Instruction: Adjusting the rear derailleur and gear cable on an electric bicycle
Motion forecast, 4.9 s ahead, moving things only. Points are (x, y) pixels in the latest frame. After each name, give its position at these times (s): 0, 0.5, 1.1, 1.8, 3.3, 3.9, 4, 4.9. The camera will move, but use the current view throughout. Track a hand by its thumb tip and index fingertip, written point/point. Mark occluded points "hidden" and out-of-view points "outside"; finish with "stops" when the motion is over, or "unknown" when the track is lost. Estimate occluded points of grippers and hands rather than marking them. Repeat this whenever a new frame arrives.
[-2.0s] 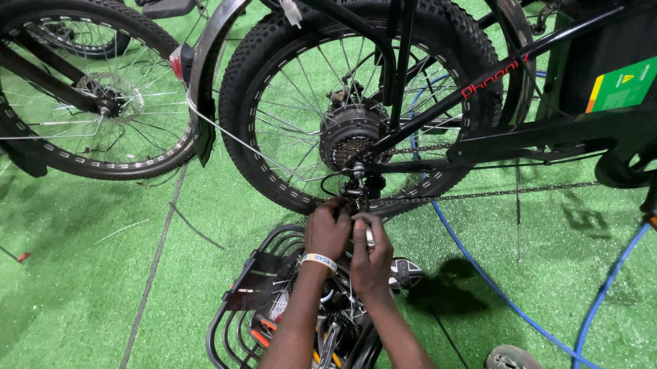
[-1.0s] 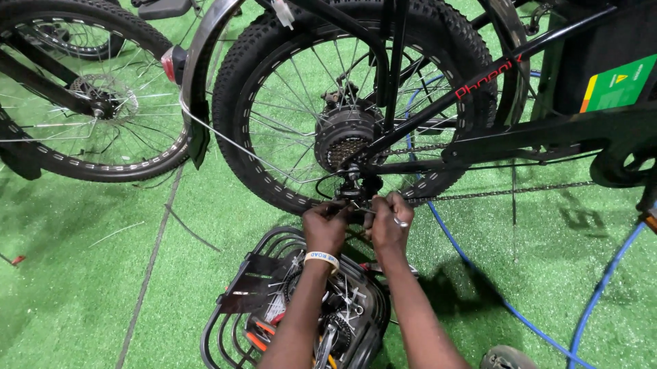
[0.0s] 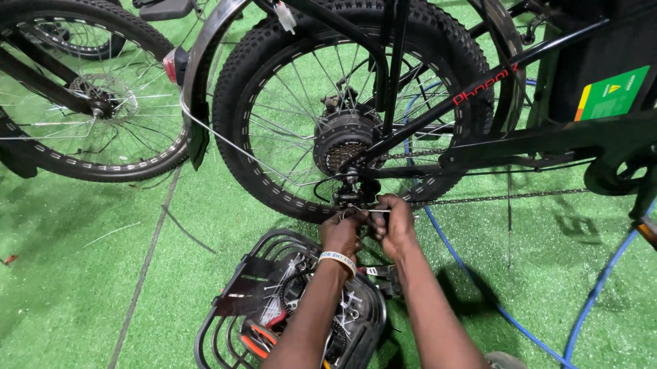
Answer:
small silver wrench: (413, 222) (415, 224) (404, 237) (397, 241) (387, 265) (341, 313) hidden hidden
gear cable with black housing: (374, 210) (377, 215) (369, 219) (360, 212) (363, 218) (363, 229) (362, 230) (373, 230)
left hand: (364, 215)/(360, 215) (362, 216)/(358, 217) (355, 214)/(347, 212) (352, 214)/(347, 212) (343, 215)/(339, 217) (341, 237)/(336, 225) (344, 236)/(340, 227) (357, 226)/(352, 220)
right hand: (382, 193)/(380, 209) (383, 199)/(381, 210) (398, 209)/(369, 216) (384, 206)/(361, 218) (370, 229)/(357, 247) (325, 335)/(326, 292) (326, 305)/(333, 286) (394, 235)/(395, 237)

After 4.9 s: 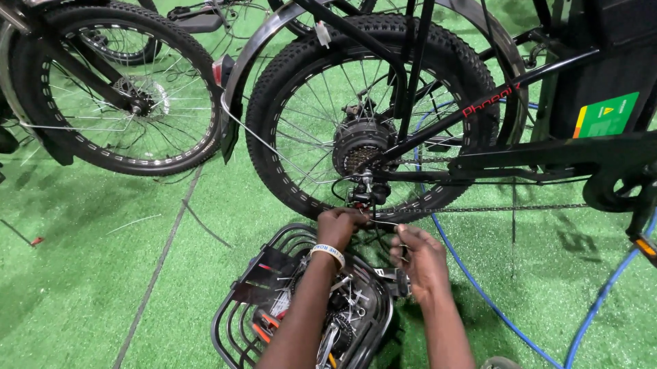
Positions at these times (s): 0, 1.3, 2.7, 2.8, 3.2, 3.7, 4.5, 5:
gear cable with black housing: (382, 223) (365, 198) (358, 210) (357, 210) (357, 209) (355, 210) (346, 220) (343, 228)
left hand: (367, 219)/(362, 214) (334, 214)/(341, 199) (351, 227)/(350, 220) (351, 227)/(349, 220) (349, 227)/(348, 219) (347, 218)/(345, 211) (354, 210)/(352, 205) (347, 209)/(346, 210)
right hand: (402, 228)/(402, 230) (361, 219)/(354, 203) (353, 217)/(356, 216) (354, 216)/(355, 215) (354, 217)/(355, 217) (351, 216)/(351, 221) (339, 237)/(338, 247) (339, 244)/(342, 256)

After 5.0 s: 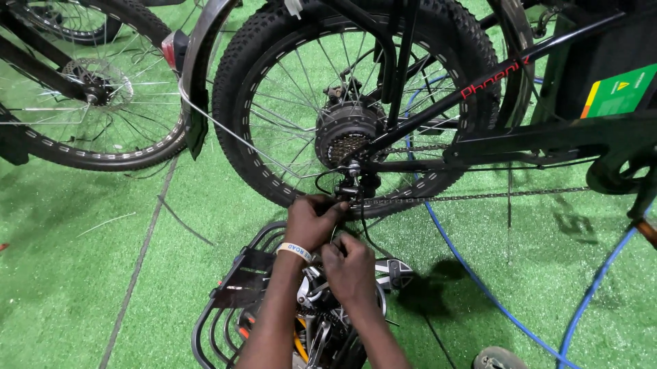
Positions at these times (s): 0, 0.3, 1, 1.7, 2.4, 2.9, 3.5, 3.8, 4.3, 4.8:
gear cable with black housing: (335, 230) (361, 219) (363, 219) (362, 212) (368, 210) (367, 209) (378, 207) (370, 201) (374, 206) (359, 218)
right hand: (331, 247)/(334, 262) (329, 255)/(329, 250) (341, 263)/(338, 263) (353, 226)/(352, 218) (352, 211)/(353, 206) (354, 207)/(357, 208) (406, 209)/(409, 209) (365, 196)/(372, 195) (385, 210)/(389, 210) (363, 229)/(356, 229)

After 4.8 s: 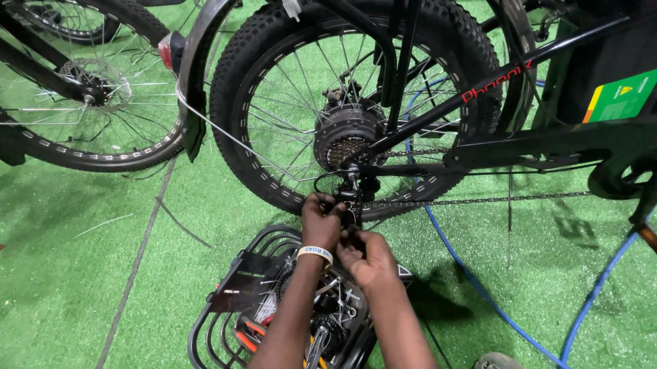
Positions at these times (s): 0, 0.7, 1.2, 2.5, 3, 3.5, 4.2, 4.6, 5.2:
gear cable with black housing: (357, 218) (385, 197) (385, 207) (374, 217) (383, 219) (379, 220) (389, 219) (389, 214) (392, 214)
left hand: (342, 204)/(333, 201) (344, 204)/(336, 201) (342, 205)/(334, 202) (337, 214)/(337, 202) (345, 214)/(335, 194) (317, 187)/(317, 185) (325, 207)/(324, 189) (321, 219)/(328, 201) (331, 208)/(334, 197)
right hand: (361, 230)/(355, 229) (385, 195)/(388, 193) (373, 212)/(385, 210) (359, 218)/(357, 212) (366, 220)/(368, 212) (340, 218)/(344, 206) (352, 210)/(360, 202) stops

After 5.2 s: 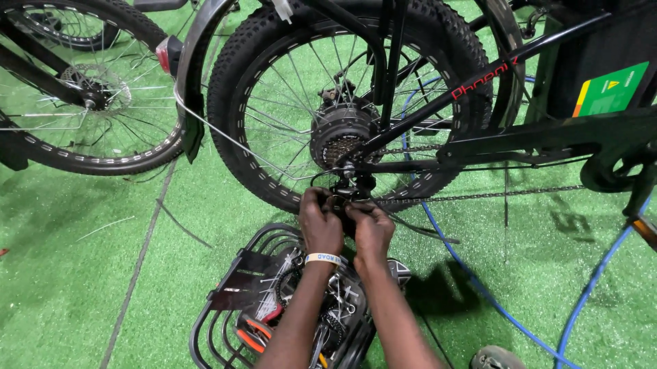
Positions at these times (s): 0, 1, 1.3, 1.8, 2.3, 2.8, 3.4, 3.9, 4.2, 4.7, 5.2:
gear cable with black housing: (388, 214) (381, 220) (384, 220) (383, 215) (371, 215) (368, 209) (364, 210) (381, 213) (384, 212) (383, 205) (380, 220)
left hand: (328, 208)/(331, 198) (333, 199)/(332, 194) (335, 206)/(329, 203) (336, 205)/(330, 203) (345, 212)/(339, 208) (344, 209)/(340, 205) (339, 208)/(339, 205) (339, 212)/(337, 208) (350, 200)/(343, 206) (348, 205)/(336, 205) (325, 197)/(323, 199)
right hand: (348, 208)/(355, 207) (349, 209)/(354, 208) (347, 208)/(354, 209) (344, 212)/(350, 206) (380, 218)/(377, 218) (363, 209)/(373, 206) (351, 219)/(349, 211) (352, 212)/(360, 206) (361, 217)/(361, 208) (369, 215)/(369, 211) (352, 211)/(354, 203)

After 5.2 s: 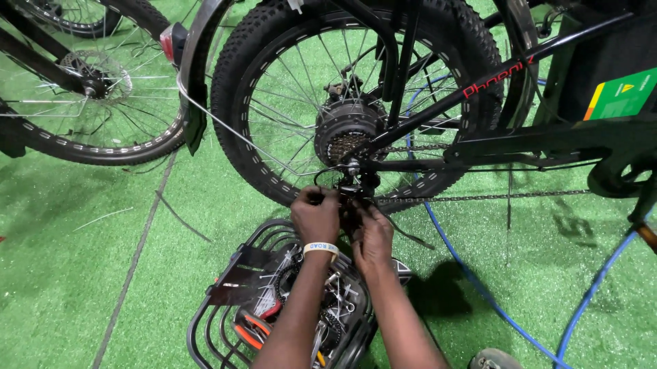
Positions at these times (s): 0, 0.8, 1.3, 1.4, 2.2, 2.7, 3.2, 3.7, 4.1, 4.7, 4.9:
gear cable with black housing: (386, 217) (392, 203) (396, 201) (397, 201) (387, 208) (383, 211) (382, 213) (381, 215) (380, 216) (390, 227) (390, 227)
left hand: (331, 193)/(329, 194) (339, 209)/(336, 202) (345, 198)/(341, 197) (344, 198)/(341, 196) (337, 204)/(340, 196) (335, 211)/(339, 198) (343, 210)/(344, 204) (348, 207)/(343, 200) (347, 222)/(340, 210) (319, 206)/(320, 195) (335, 199)/(327, 183)
right hand: (357, 207)/(359, 199) (356, 203)/(360, 199) (356, 206)/(359, 203) (356, 208)/(358, 203) (354, 209)/(354, 202) (360, 214)/(355, 206) (363, 218)/(363, 216) (359, 220)/(361, 204) (360, 228)/(354, 207) (374, 235)/(378, 220) (366, 220)/(383, 207)

